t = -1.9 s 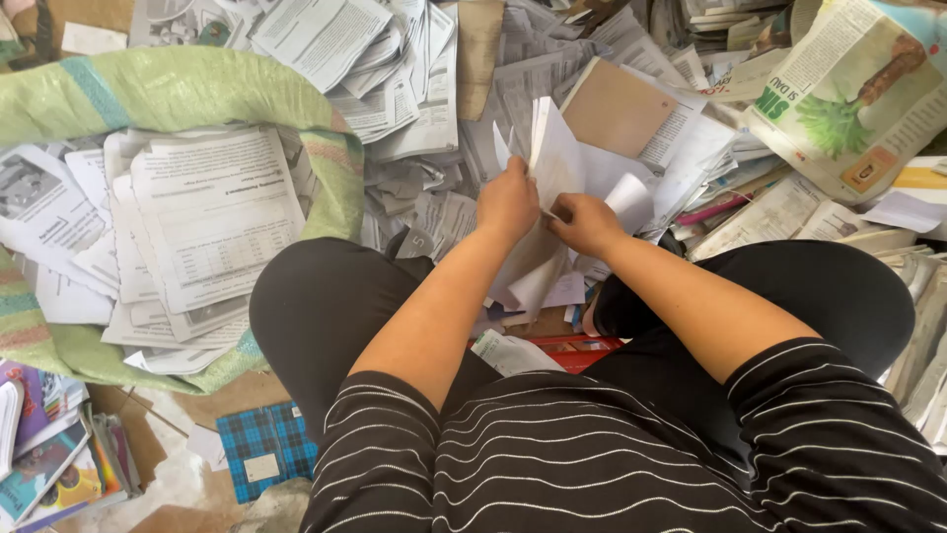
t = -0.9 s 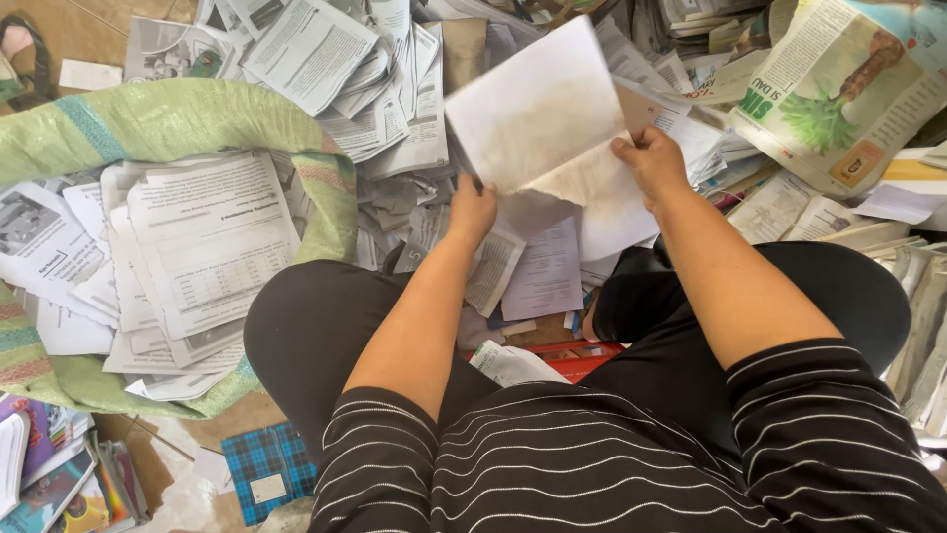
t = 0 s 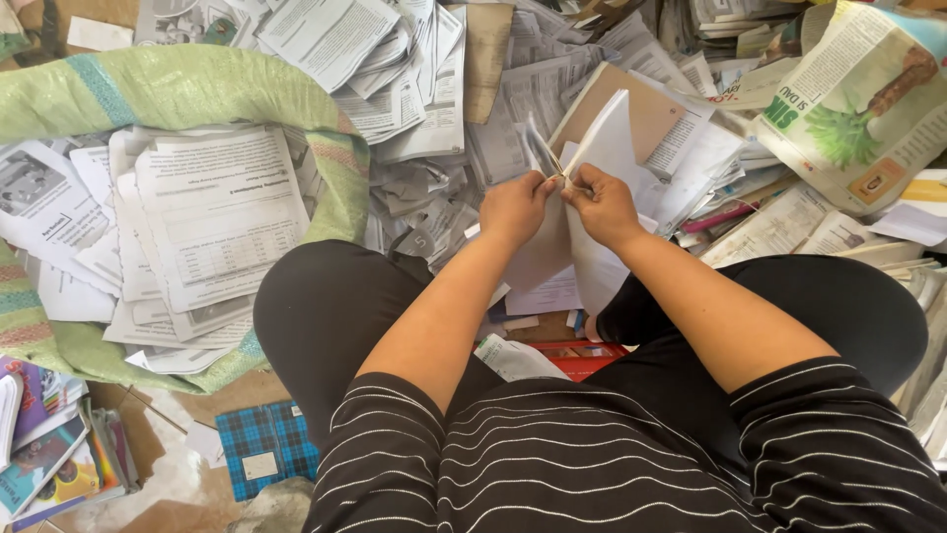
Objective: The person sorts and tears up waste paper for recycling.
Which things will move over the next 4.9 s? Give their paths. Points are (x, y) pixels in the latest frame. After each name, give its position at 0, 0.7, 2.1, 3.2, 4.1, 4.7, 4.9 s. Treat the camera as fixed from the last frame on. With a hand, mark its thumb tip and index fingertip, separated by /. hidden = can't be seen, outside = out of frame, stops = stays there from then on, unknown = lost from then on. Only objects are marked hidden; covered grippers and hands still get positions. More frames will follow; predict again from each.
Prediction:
stained coverless notebook: (570, 192) (564, 191) (581, 174) (578, 174) (580, 171) (566, 182) (571, 181)
left hand: (552, 182)/(544, 186) (542, 173)/(533, 181) (567, 198)/(555, 200) (562, 190)/(554, 189) (557, 186)/(548, 185) (555, 188)/(542, 190) (566, 197)/(555, 196)
right hand: (564, 193)/(579, 194) (574, 181)/(583, 182) (594, 168)/(585, 179) (567, 193)/(571, 173) (584, 179)/(591, 177) (553, 219)/(568, 190) (563, 218)/(573, 202)

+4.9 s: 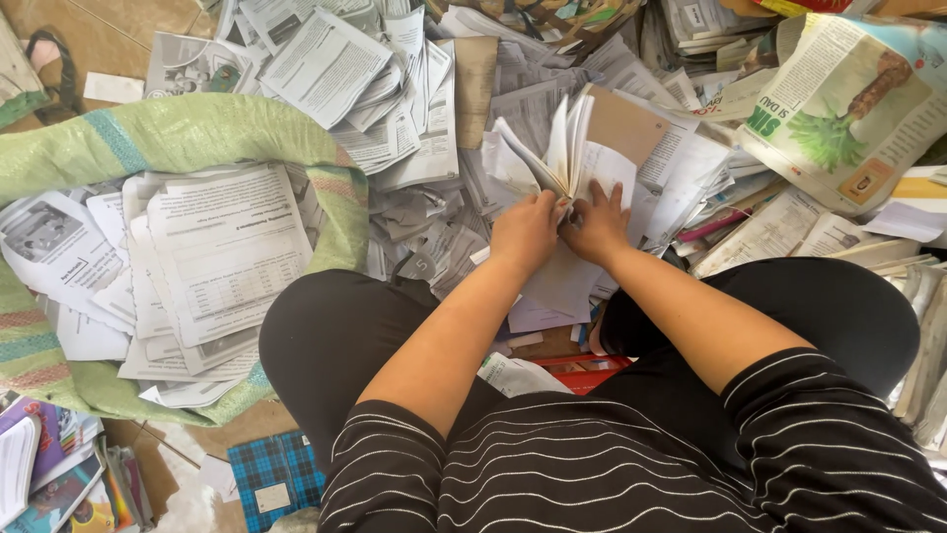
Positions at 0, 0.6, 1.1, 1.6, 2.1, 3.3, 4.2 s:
stained coverless notebook: (565, 192) (550, 188) (557, 175) (567, 175) (559, 187) (534, 280) (534, 280)
torn stained lined pages: hidden hidden hidden hidden hidden (634, 100) (564, 172)
left hand: (559, 209)/(549, 208) (527, 176)/(521, 178) (544, 181)/(536, 180) (569, 198)/(558, 197) (546, 178)/(536, 181) (525, 156)/(520, 157) (552, 176)/(496, 150)
right hand: (560, 229)/(570, 213) (583, 189)/(585, 176) (583, 201)/(592, 193) (569, 221)/(578, 198) (584, 203)/(588, 194) (699, 86)/(701, 77) (606, 147)/(574, 154)

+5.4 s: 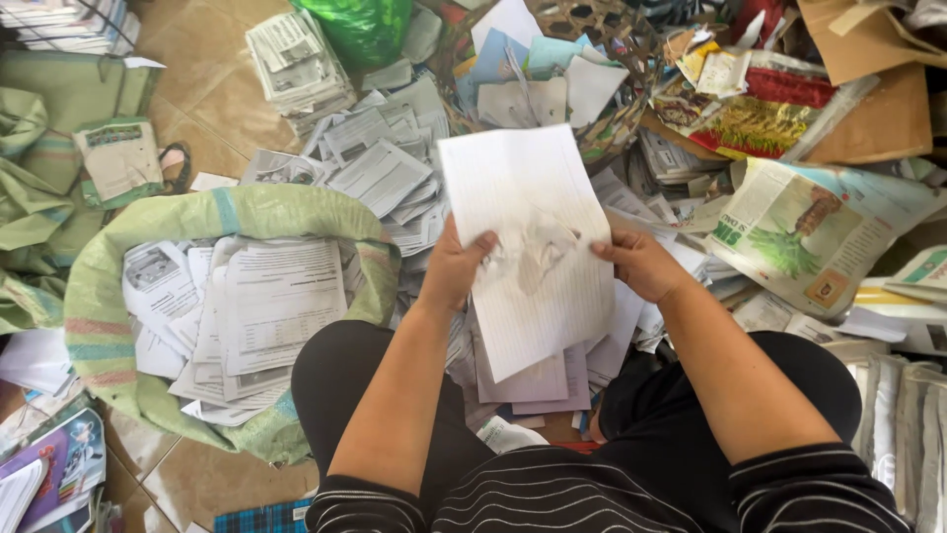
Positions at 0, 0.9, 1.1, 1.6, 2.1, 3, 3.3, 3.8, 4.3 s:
torn stained lined pages: (530, 252) (533, 261) (540, 265) (548, 263) (530, 256) (576, 257) (581, 279) (570, 320) (511, 215)
left hand: (494, 235)/(481, 201) (500, 264)/(505, 246) (531, 270)/(533, 258) (499, 256)/(515, 246) (542, 285)/(535, 252) (473, 248)/(463, 238) (535, 282)/(522, 264) (537, 345)/(515, 311) (507, 294)/(479, 274)
right hand: (595, 244)/(583, 241) (562, 267)/(564, 268) (546, 274)/(548, 281) (581, 257)/(577, 261) (534, 332)/(544, 267) (602, 270)/(594, 244) (614, 275)/(610, 257) (594, 332)/(603, 327) (524, 215)/(526, 210)

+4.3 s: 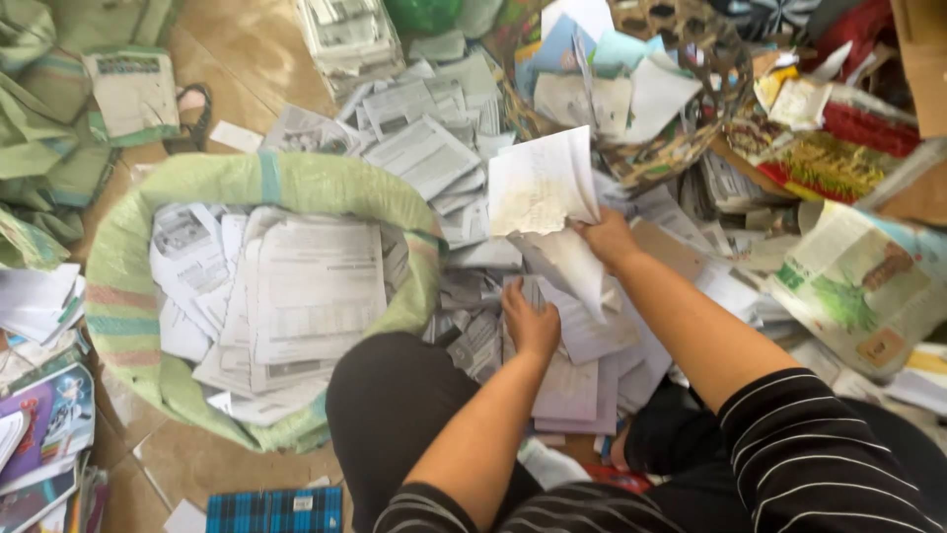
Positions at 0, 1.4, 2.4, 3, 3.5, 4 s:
torn stained lined pages: (550, 215) (441, 181) stops
torn stained white double sheet: hidden (573, 294) (597, 317) (618, 286) (628, 293) (598, 208)
left hand: (546, 303)/(517, 278) (550, 293)/(517, 293) (603, 311)/(600, 301) (552, 280)/(551, 280) (518, 288)/(515, 287) (520, 300)/(508, 292)
right hand: (575, 221)/(576, 215) (584, 276)/(583, 258) (608, 324)/(610, 307) (686, 298)/(685, 300) (724, 289)/(720, 275) (626, 208)/(617, 183)

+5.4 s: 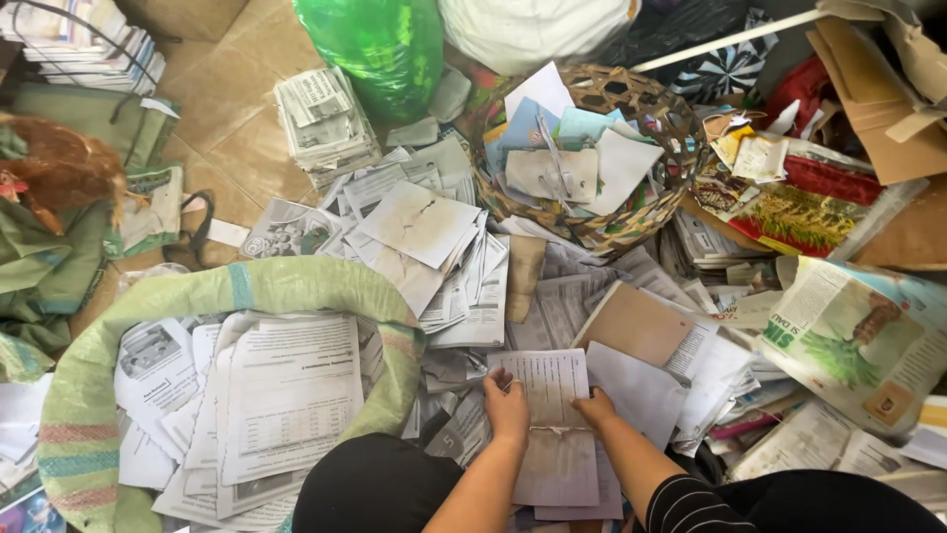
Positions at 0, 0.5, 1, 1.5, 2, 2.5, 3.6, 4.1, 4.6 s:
stained coverless notebook: (550, 426) (546, 419) (540, 403) (590, 371) (570, 376) (578, 368) (611, 352) (628, 370) (529, 350)
left hand: (515, 381)/(501, 368) (516, 377)/(502, 364) (523, 371)/(508, 357) (586, 400)/(577, 390) (583, 398)/(560, 384) (579, 399)/(562, 385) (522, 357)/(542, 355) (570, 389)/(563, 371) (568, 395)/(558, 383)
right hand: (569, 399)/(580, 389) (555, 396)/(561, 391) (542, 410)/(547, 408) (607, 398)/(620, 394) (577, 408)/(584, 399) (576, 410)/(581, 398) (677, 341)/(673, 331) (698, 330)/(691, 331) (587, 376)/(583, 368)

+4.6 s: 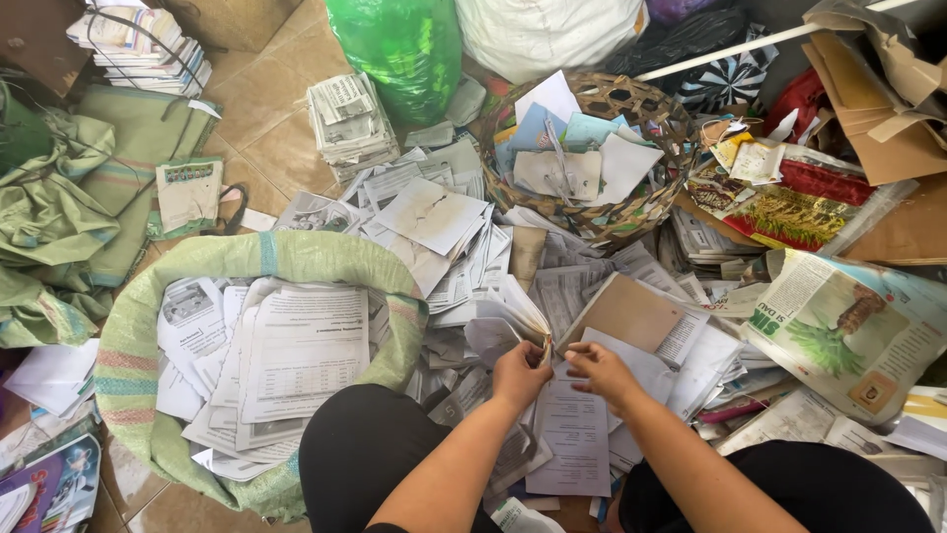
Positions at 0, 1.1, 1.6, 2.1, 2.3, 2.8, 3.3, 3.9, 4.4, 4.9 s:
stained coverless notebook: (518, 329) (567, 342) (575, 342) (551, 327) (562, 322) (573, 326) (570, 327) (574, 332) (564, 330) (565, 324)
left hand: (549, 368)/(542, 357) (559, 395)/(555, 377) (553, 394)/(562, 371) (543, 375)/(557, 349) (543, 375)/(556, 351) (547, 373)/(557, 348) (539, 377)/(556, 353) (540, 384)/(557, 363) (540, 384)/(553, 360) (542, 377)/(552, 353)
right hand: (570, 354)/(568, 349) (564, 364)/(565, 369) (570, 359)/(567, 371) (589, 340)/(590, 339) (583, 331)/(587, 336) (578, 332)/(582, 338) (577, 339)/(613, 314) (586, 346)/(600, 322) (580, 345)/(597, 321) (577, 352)/(594, 321)

